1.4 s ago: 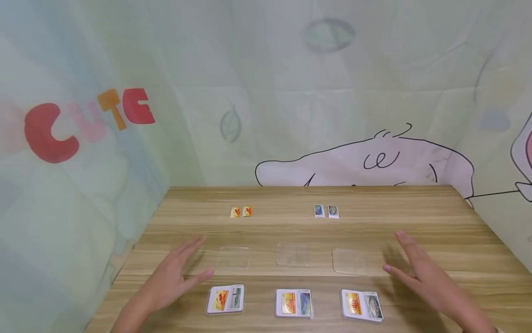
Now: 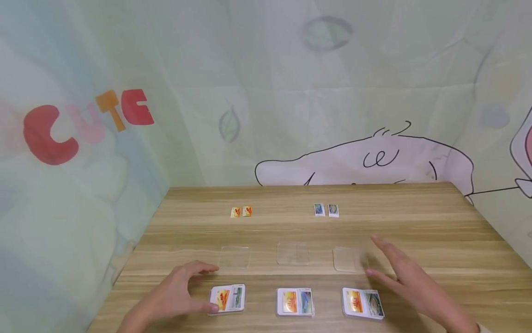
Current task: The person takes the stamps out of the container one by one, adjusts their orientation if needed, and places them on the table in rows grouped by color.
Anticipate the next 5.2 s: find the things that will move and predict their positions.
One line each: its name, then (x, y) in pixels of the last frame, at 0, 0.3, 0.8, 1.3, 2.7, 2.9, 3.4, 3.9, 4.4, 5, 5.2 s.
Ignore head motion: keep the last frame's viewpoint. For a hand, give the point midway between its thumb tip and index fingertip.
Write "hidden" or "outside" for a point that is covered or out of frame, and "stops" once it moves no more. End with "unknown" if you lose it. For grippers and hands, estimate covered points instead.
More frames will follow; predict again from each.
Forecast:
left hand: (210, 284) (212, 289) (215, 293) (216, 295) stops
right hand: (358, 250) (351, 251) (339, 254) (333, 256) (309, 267) (306, 270) (292, 273) (283, 273) (275, 272) (261, 271) (258, 270)

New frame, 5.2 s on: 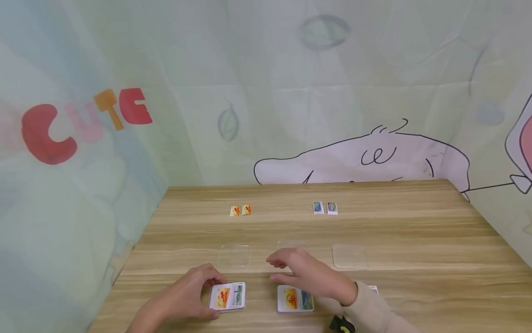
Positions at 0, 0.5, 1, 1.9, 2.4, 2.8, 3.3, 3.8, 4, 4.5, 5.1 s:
right hand: (258, 268) (251, 267) (245, 269) (235, 274) (231, 279) (229, 281) stops

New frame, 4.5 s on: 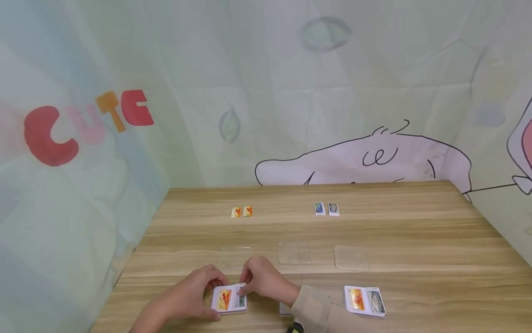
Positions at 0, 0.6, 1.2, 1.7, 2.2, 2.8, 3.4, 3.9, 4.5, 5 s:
green and white landscape stamp: (240, 297) (241, 295) (241, 294) (241, 294) (241, 292) (240, 291) (241, 287) (245, 281) (253, 274) (260, 266)
right hand: (231, 289) (231, 286) (232, 284) (233, 281) (233, 280) (233, 277) (234, 274) (237, 267) (245, 261) (252, 253)

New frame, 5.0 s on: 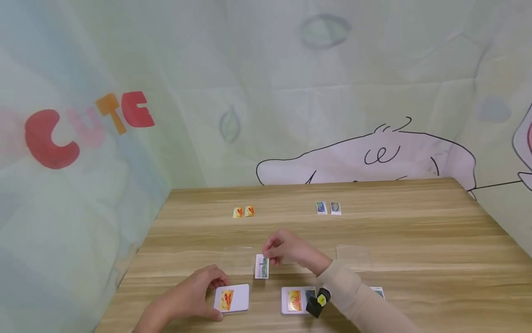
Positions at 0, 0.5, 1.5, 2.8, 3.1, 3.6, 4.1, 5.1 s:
green and white landscape stamp: (262, 266) (270, 262) (288, 255) (305, 249) (309, 248) (313, 244) (318, 241) (328, 234)
right hand: (254, 253) (261, 250) (279, 242) (295, 238) (299, 237) (304, 234) (308, 230) (318, 224)

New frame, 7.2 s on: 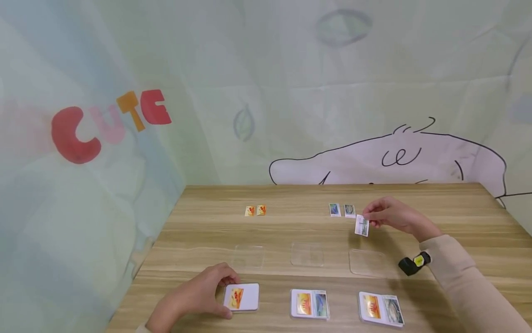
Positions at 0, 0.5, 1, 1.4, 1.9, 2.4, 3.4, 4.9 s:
green and white landscape stamp: (362, 226) (365, 223) (367, 220) (369, 219) (370, 216) (368, 215) (366, 211) (364, 212)
right hand: (352, 216) (355, 215) (357, 212) (358, 211) (359, 208) (359, 207) (357, 204) (353, 205)

